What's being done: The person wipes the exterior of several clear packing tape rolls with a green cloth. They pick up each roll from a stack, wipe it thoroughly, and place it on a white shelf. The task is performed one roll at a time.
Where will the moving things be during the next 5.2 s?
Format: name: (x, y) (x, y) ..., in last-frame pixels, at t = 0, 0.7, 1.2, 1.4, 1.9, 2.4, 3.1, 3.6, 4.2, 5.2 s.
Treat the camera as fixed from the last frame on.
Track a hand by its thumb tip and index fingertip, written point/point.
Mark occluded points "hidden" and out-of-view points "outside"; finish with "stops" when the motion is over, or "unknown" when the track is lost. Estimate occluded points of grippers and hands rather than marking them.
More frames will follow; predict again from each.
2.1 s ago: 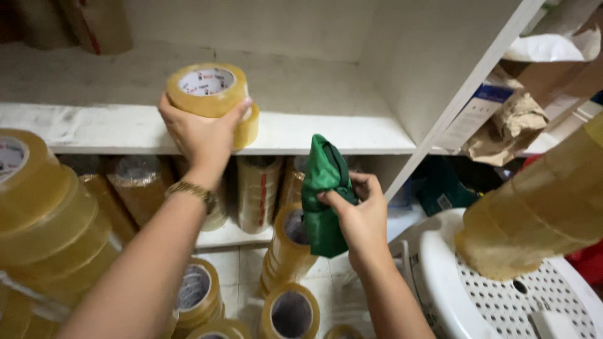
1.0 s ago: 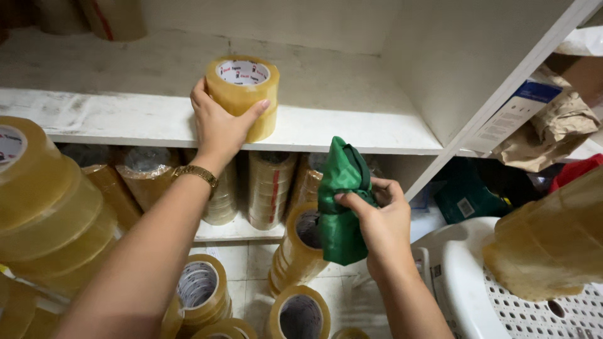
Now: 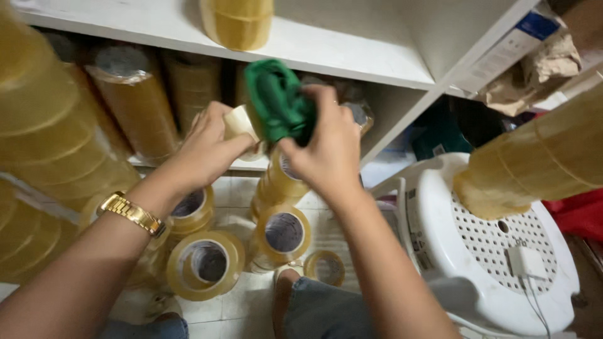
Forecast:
green cloth: (280, 102) (281, 98) (308, 141) (308, 147) (249, 100) (280, 111) (270, 133) (261, 124) (270, 118) (239, 134)
clear packing tape roll: (245, 127) (234, 112) (245, 100) (257, 88) (217, 110) (221, 96) (228, 122) (210, 99) (192, 92) (193, 104)
left hand: (256, 149)/(235, 126) (239, 153)/(231, 104) (254, 152)/(234, 102) (269, 130)/(234, 81) (228, 138)/(213, 99) (239, 133)/(205, 91) (221, 108)/(230, 112) (183, 82)/(197, 94) (149, 86)/(178, 81) (162, 69)/(193, 89)
right hand: (285, 147)/(304, 94) (284, 133)/(284, 100) (312, 140)/(308, 124) (315, 139)/(316, 122) (260, 145)/(255, 106) (285, 130)/(284, 97) (278, 143)/(272, 116) (269, 156)/(265, 124) (278, 153)/(276, 121) (247, 169)/(238, 139)

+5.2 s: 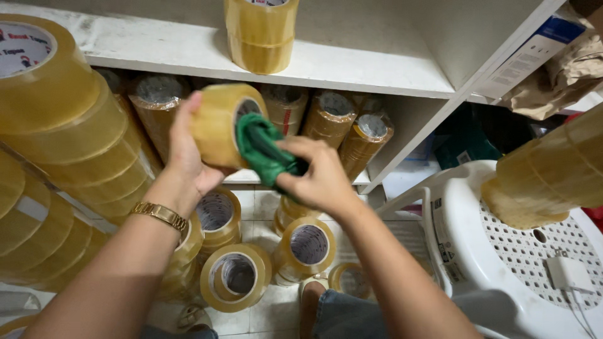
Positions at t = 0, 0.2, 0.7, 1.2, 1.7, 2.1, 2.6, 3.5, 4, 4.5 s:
green cloth: (266, 151) (280, 153) (286, 171) (290, 167) (278, 163) (280, 136) (280, 142) (321, 147) (338, 147) (356, 148)
clear packing tape roll: (226, 126) (247, 152) (253, 137) (271, 117) (256, 116) (259, 113) (253, 104) (231, 9) outside (258, 4)
left hand: (198, 96)/(223, 110) (241, 113)/(245, 143) (254, 132)/(264, 118) (258, 113)/(253, 105) (263, 111)/(242, 119) (231, 99)/(261, 108) (245, 133)/(262, 119) (243, 48)/(202, 7) (270, 13)/outside (281, 27)/outside
right hand: (274, 183)/(265, 155) (287, 192)/(264, 173) (276, 173)/(279, 140) (286, 160)/(292, 130) (276, 160)/(282, 130) (278, 167)/(271, 136) (280, 152)/(287, 120) (329, 163)/(322, 130) (345, 155)/(345, 131) (361, 154)/(367, 130)

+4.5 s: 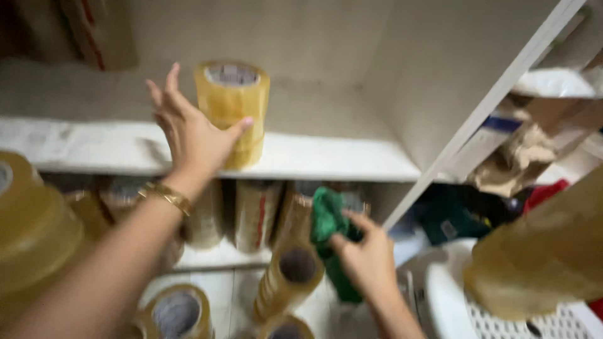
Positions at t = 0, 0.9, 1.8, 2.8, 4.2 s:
green cloth: (332, 235) (306, 240) (264, 225) (287, 240) (291, 271)
clear packing tape roll: (297, 266) (250, 251) (219, 251) (240, 236) (232, 258)
left hand: (253, 128)/(174, 74) (275, 288)/(240, 243) (232, 269)/(223, 230) (261, 279)/(241, 236) (233, 287)/(230, 242)
right hand: (337, 243)/(342, 216) (312, 256)/(313, 211) (276, 254)/(260, 218) (296, 246)/(287, 211) (290, 274)/(281, 240)

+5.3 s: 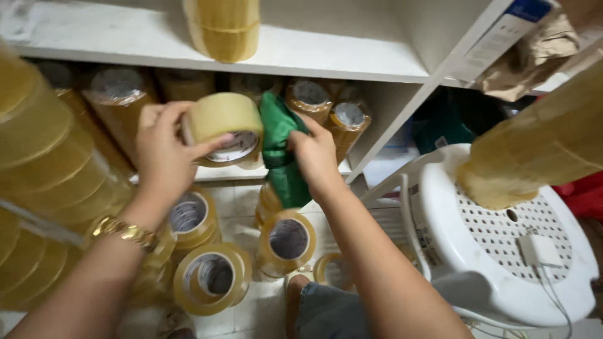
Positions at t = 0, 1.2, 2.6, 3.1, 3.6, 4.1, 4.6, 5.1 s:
green cloth: (283, 149) (274, 143) (256, 159) (253, 135) (275, 126) (277, 138) (325, 151) (340, 164)
clear packing tape roll: (224, 128) (232, 130) (238, 102) (236, 94) (264, 87) (213, 43) outside outside
left hand: (230, 146)/(193, 109) (259, 141)/(216, 138) (227, 92)/(219, 105) (234, 71)/(238, 97) (224, 72)/(238, 88) (223, 32)/(208, 41) outside outside
right hand: (293, 150)/(286, 119) (277, 144)/(281, 118) (268, 147)/(267, 117) (256, 158)/(243, 129) (278, 150)/(269, 125) (294, 143)/(290, 107) (335, 152)/(333, 139) (353, 161)/(350, 150)

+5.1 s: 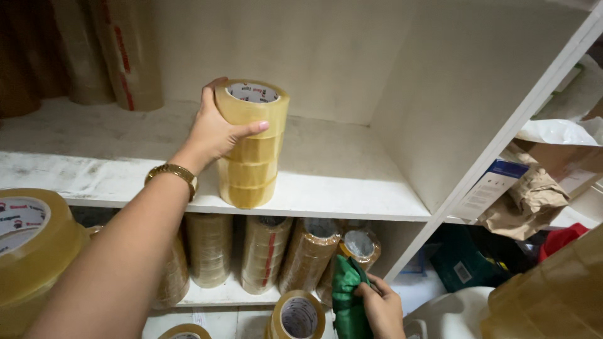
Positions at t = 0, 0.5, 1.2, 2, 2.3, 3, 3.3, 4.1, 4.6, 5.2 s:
green cloth: (349, 297) (352, 312) (252, 280) (279, 272) (253, 272) (260, 306) (309, 299) (307, 287) (280, 280) (294, 309)
clear packing tape roll: (253, 108) (250, 127) hidden hidden hidden hidden hidden hidden hidden hidden
clear packing tape roll: (299, 317) (298, 317) (236, 292) (233, 290) (222, 287) (224, 298) (247, 293) (246, 278) (233, 294) (242, 288)
left hand: (267, 131)/(224, 87) (290, 326)/(306, 306) (242, 321)/(230, 274) (242, 307)/(227, 273) (240, 307)/(221, 269) (227, 316)/(227, 277) (243, 308)/(230, 269) (266, 280)/(234, 250) (244, 320)/(228, 275) (261, 295)/(232, 263)
right hand: (362, 296)/(358, 281) (351, 305)/(353, 286) (268, 316)/(258, 284) (287, 297)/(284, 269) (268, 303)/(261, 277) (269, 307)/(262, 280) (321, 297)/(315, 275) (320, 280)/(314, 258) (296, 289)/(289, 266) (307, 299)/(301, 282)

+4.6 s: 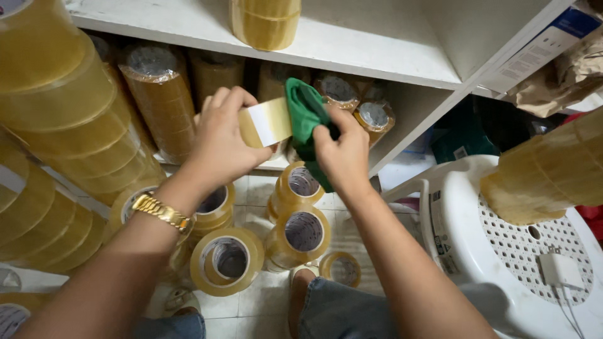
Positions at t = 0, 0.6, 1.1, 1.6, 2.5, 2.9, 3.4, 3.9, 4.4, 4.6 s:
green cloth: (307, 127) (315, 161) (275, 121) (306, 131) (304, 159) (299, 184) (262, 149) (279, 156) (266, 132) (271, 166)
clear packing tape roll: (267, 123) (277, 110) (242, 124) (249, 110) (256, 119) (257, 92) (253, 119) (259, 100) (265, 90) (270, 99)
left hand: (271, 159)/(254, 117) (294, 130)/(260, 102) (242, 160)/(231, 114) (250, 150)/(227, 102) (263, 144)/(233, 108) (231, 89)/(233, 98) (232, 99)/(235, 112) (241, 93)/(236, 108) (282, 64)/(259, 91) (269, 88)/(256, 104)
right hand: (323, 136)/(317, 114) (329, 152)/(323, 139) (294, 143)/(283, 118) (322, 132)/(314, 107) (319, 153)/(311, 142) (295, 170)/(284, 150) (282, 188)/(260, 164) (291, 141)/(293, 118) (274, 158)/(262, 134) (281, 147)/(281, 125)

